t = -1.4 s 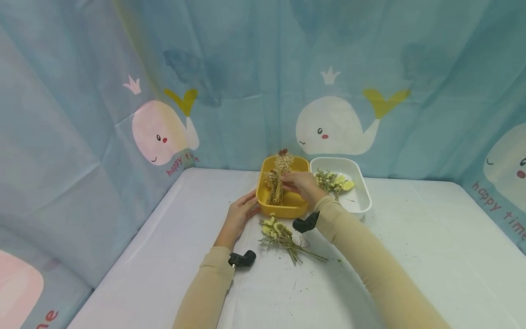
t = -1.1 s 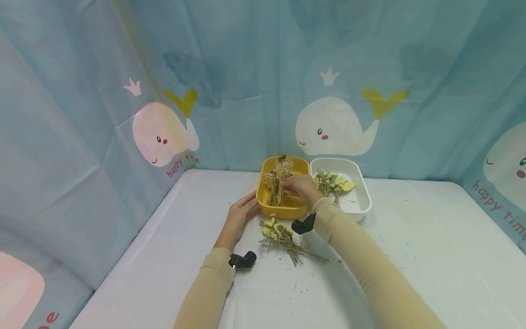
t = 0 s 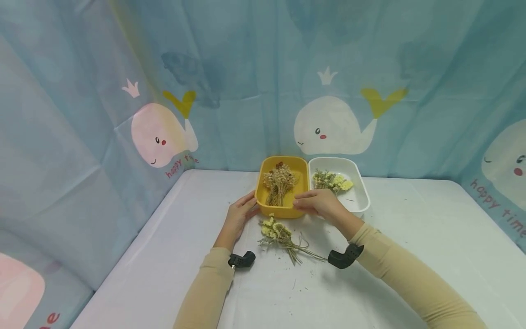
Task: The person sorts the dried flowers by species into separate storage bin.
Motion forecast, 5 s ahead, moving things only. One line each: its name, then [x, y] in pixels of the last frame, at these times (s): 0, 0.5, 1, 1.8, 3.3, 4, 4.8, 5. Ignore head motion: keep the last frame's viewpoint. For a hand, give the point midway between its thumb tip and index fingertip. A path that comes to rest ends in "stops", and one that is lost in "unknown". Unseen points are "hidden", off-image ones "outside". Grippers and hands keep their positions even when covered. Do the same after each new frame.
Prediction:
green long-stemmed dried flower bunch: [284, 245] [284, 245] [284, 245] [285, 244] [310, 208] [323, 186] [333, 179] [333, 179]
right hand: [290, 201] [298, 227] [297, 240] [293, 252] [310, 218] [322, 192] [333, 181] [333, 182]

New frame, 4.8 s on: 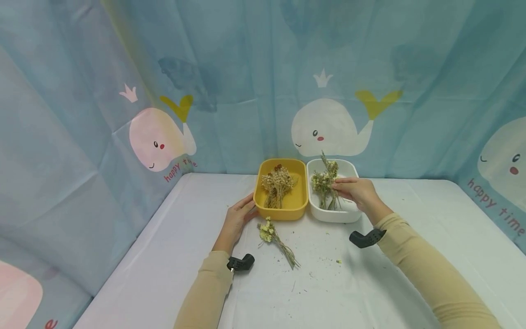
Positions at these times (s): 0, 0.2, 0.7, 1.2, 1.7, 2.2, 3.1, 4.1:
right hand: [331, 183] [331, 183] [329, 187] [328, 191] [324, 194] [306, 213] [281, 233] [278, 246]

